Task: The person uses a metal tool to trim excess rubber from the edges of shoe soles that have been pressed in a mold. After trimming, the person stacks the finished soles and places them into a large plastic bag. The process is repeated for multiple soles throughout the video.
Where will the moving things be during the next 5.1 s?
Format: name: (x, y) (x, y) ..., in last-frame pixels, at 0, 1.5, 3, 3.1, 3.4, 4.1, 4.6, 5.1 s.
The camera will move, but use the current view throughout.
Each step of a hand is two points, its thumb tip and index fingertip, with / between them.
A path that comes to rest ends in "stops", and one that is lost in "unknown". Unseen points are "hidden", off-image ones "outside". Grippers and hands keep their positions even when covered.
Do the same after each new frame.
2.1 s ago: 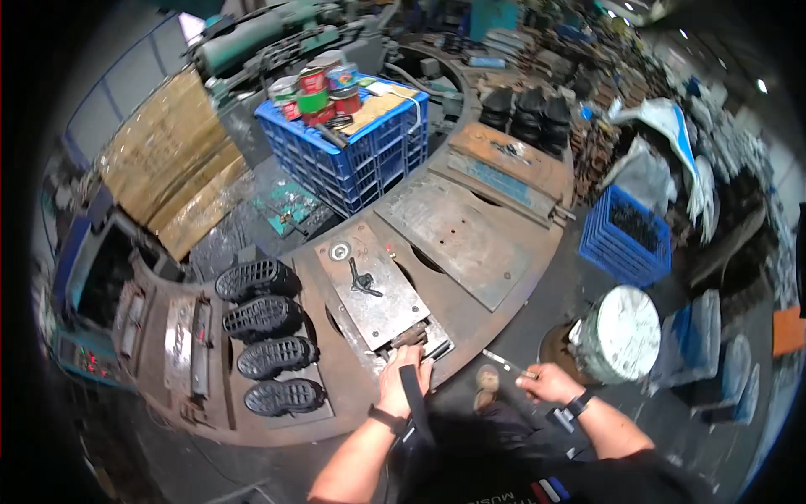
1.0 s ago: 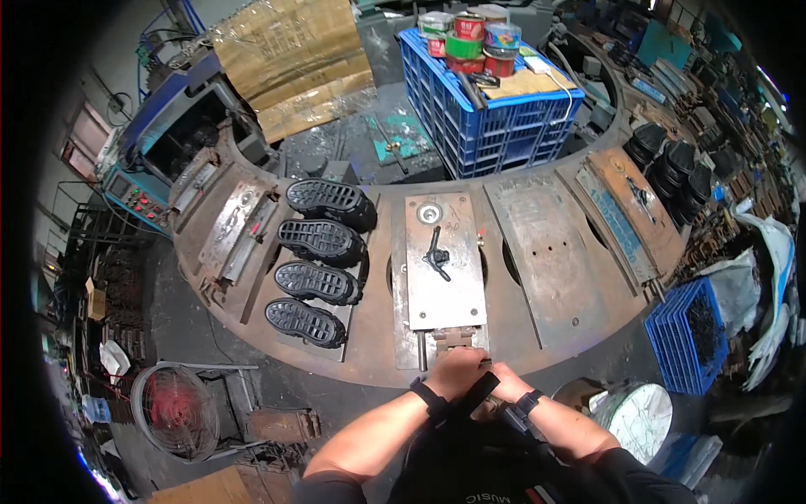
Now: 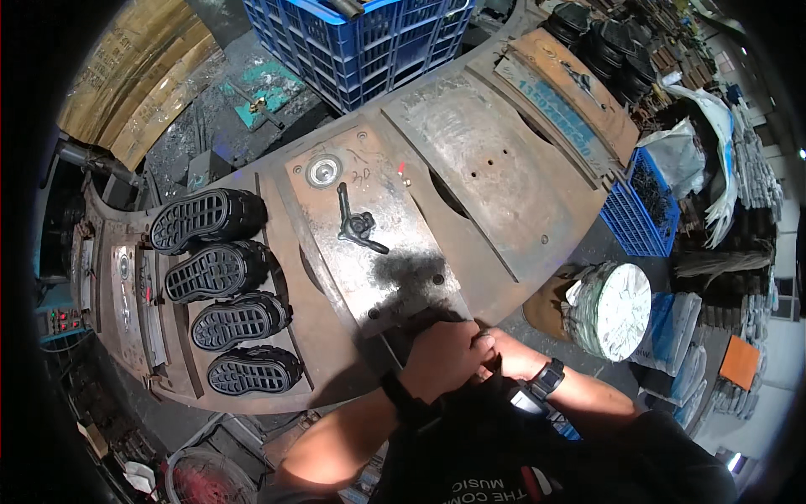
metal long-nose pliers: hidden (604, 319) (576, 262) (575, 264) (569, 274) (550, 285) (476, 269) (411, 251)
silver hinged mold lid: (371, 239) (281, 80) (294, 66) stops
left hand: (489, 345)/(474, 354) (273, 21)/outside (520, 417)/(517, 405) (520, 420)/(517, 408) (500, 439)/(501, 427) (468, 398)/(461, 372) (402, 312)/(404, 310) (417, 248)/(448, 247)
right hand: (466, 364)/(463, 367) (602, 339)/(602, 333) (591, 279)/(584, 269) (590, 282)/(583, 272) (581, 295)/(575, 284) (564, 307)/(558, 291) (514, 278)/(500, 266) (454, 240)/(431, 215)

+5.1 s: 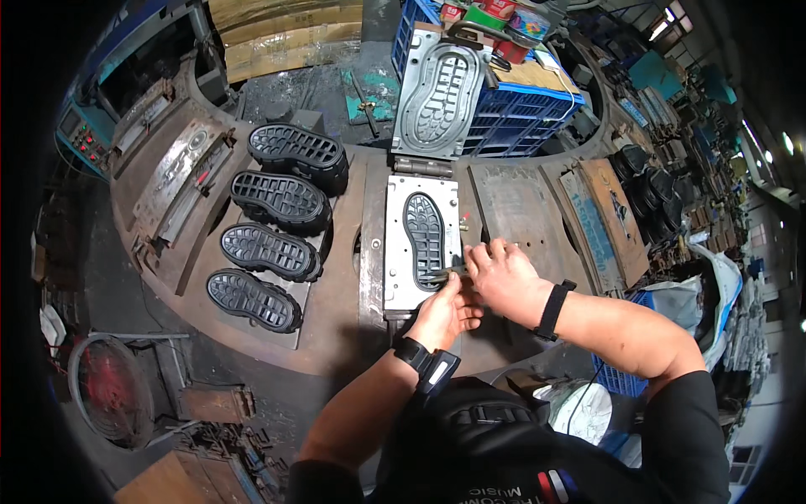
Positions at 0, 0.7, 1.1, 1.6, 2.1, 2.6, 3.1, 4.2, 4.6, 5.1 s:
metal long-nose pliers: (450, 272) (455, 276) (442, 278) (454, 280) (526, 296) (590, 309) (573, 278) hidden hidden hidden
silver hinged mold lid: (440, 97) (440, 97) (440, 97) (440, 97) (440, 97) (440, 97) (440, 97) (440, 97) (416, 132) (386, 180)
black rubber sole: (424, 238) (424, 238) (424, 238) (426, 239) (519, 186) (523, 273) (318, 220) (219, 179) stops
left hand: (453, 273)/(474, 285) (452, 277)/(476, 280) (444, 276)/(471, 276) (451, 260)/(478, 258) (618, 231)/(608, 217) (556, 276)/(517, 265) (337, 241)/(291, 235) (356, 145)/(351, 114) (482, 68)/(461, 52) (464, 99)/(446, 82)
right hand: (485, 278)/(478, 252) (496, 294)/(489, 276) (480, 299)/(468, 273) (486, 294)/(482, 292) (599, 245)/(585, 243) (594, 314)/(589, 301) (582, 298)/(587, 287) (523, 439)/(523, 441) (536, 419)/(536, 414) (550, 393)/(547, 388)

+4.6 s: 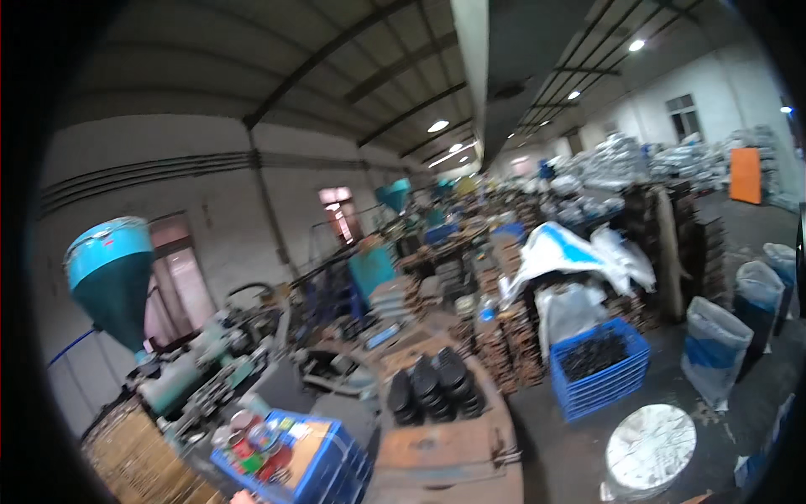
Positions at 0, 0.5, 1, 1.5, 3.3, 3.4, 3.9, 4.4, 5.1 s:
metal long-nose pliers: hidden hidden hidden outside (608, 434) (624, 454) (614, 486) outside outside
rusty hinged mold lid: (437, 447) (437, 447) (437, 447) (437, 447) outside outside outside outside outside
left hand: (268, 499)/(254, 498) outside outside unknown
right hand: outside outside outside outside (620, 453)/(619, 451) (634, 472)/(639, 472) outside outside outside

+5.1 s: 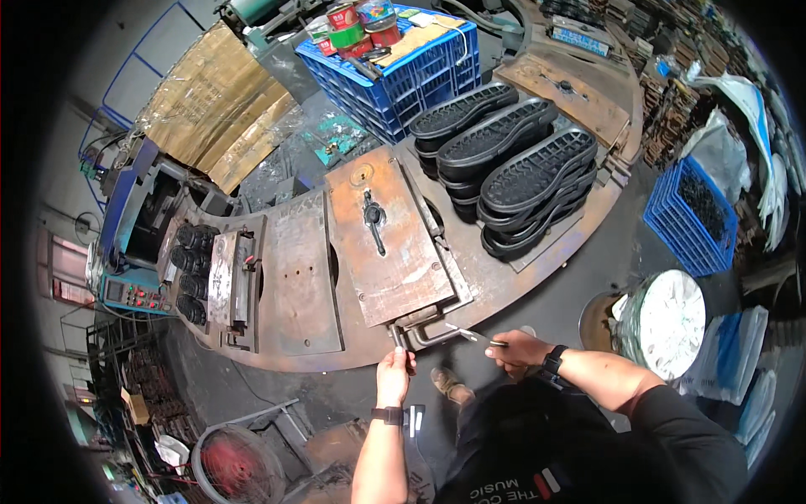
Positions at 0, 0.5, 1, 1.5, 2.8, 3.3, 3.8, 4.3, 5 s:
metal long-nose pliers: (474, 335) (455, 338) (462, 341) (527, 366) (459, 338) hidden hidden hidden (589, 380)
rusty hinged mold lid: (384, 233) (385, 238) (394, 235) (386, 238) (391, 234) (386, 241) (382, 236) (372, 224) (314, 148)
left hand: (400, 346)/(413, 355) (406, 341)/(414, 359) (411, 347)/(419, 364) (406, 344)/(409, 364) (449, 346)/(439, 327) (452, 355)/(442, 326) (448, 346)/(444, 329) (446, 337)/(442, 317) (306, 114)/(303, 135)
right hand: (489, 353)/(500, 361) (457, 351)/(462, 363) (458, 349)/(462, 359) (530, 387)/(538, 397) (474, 354)/(484, 357) (425, 351)/(432, 366) (431, 353)/(432, 365) (432, 369)/(438, 369) (591, 405)/(593, 395)

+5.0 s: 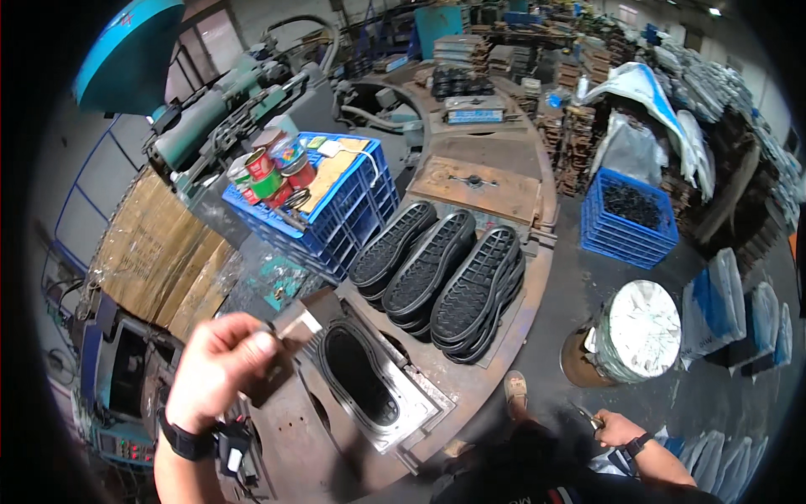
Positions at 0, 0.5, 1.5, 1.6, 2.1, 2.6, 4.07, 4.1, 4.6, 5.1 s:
metal long-nose pliers: (587, 417) (591, 346) (684, 379) (675, 360) (513, 183) (472, 191) hidden hidden hidden hidden
rusty hinged mold lid: (280, 346) (263, 299) (263, 278) (265, 266) stops
stack of black rubber soles: (390, 249) (390, 249) (390, 249) (390, 249) (390, 249) (392, 252) (402, 237) (403, 236) (398, 235) (390, 240)
left hand: (270, 338)/(271, 349) (182, 230)/(171, 229) (217, 217)/(197, 200) (270, 242)/(245, 221) (352, 292)/(352, 296) (361, 300)/(362, 303) (344, 291)/(362, 284) (344, 290)/(362, 284) (352, 280)/(353, 276) (352, 279)/(361, 276)
right hand: (598, 435)/(597, 426) (603, 357)/(601, 354) (689, 406)/(691, 392) (680, 383)/(682, 368) (524, 192)/(532, 180) (487, 201)/(480, 185) (419, 198)/(424, 212) (420, 198)/(425, 211) (420, 196)/(425, 211) (409, 192)/(415, 205)

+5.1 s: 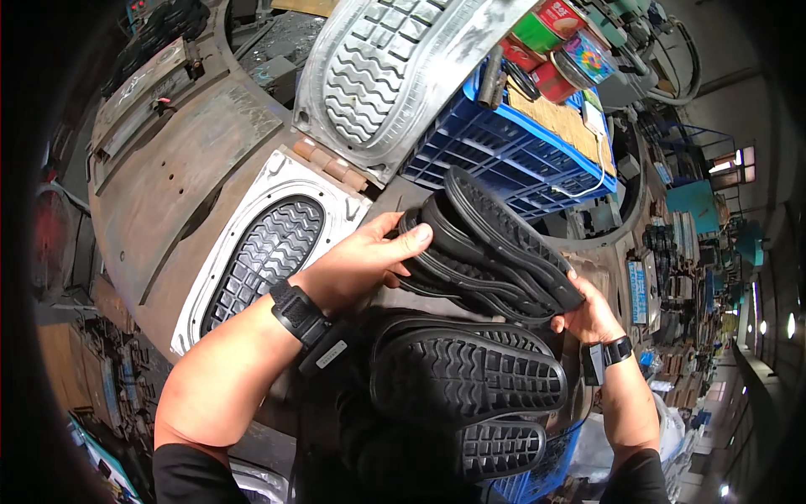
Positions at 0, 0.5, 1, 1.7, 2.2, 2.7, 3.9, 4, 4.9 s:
stack of black rubber soles: (494, 249) (537, 258) (508, 359) (527, 385) (463, 346) (453, 349) (682, 383) (620, 410) (467, 473)
stack of black rubber soles: (469, 372) (469, 372) (469, 372) (469, 372) (464, 348) (442, 338) outside outside (560, 397)
left hand: (424, 232)/(430, 233) (459, 293)/(453, 233) (446, 364)/(427, 313) (390, 361)/(390, 298) (336, 339)/(330, 280) (248, 302)/(274, 285) unknown
right hand: (572, 271)/(550, 276) (631, 304)/(606, 293) (605, 388)/(594, 342) (593, 394)/(573, 357) (473, 375)/(478, 329) (488, 384)/(480, 321) (613, 410)/(595, 391) (592, 418)/(570, 402) (478, 399)/(464, 395)

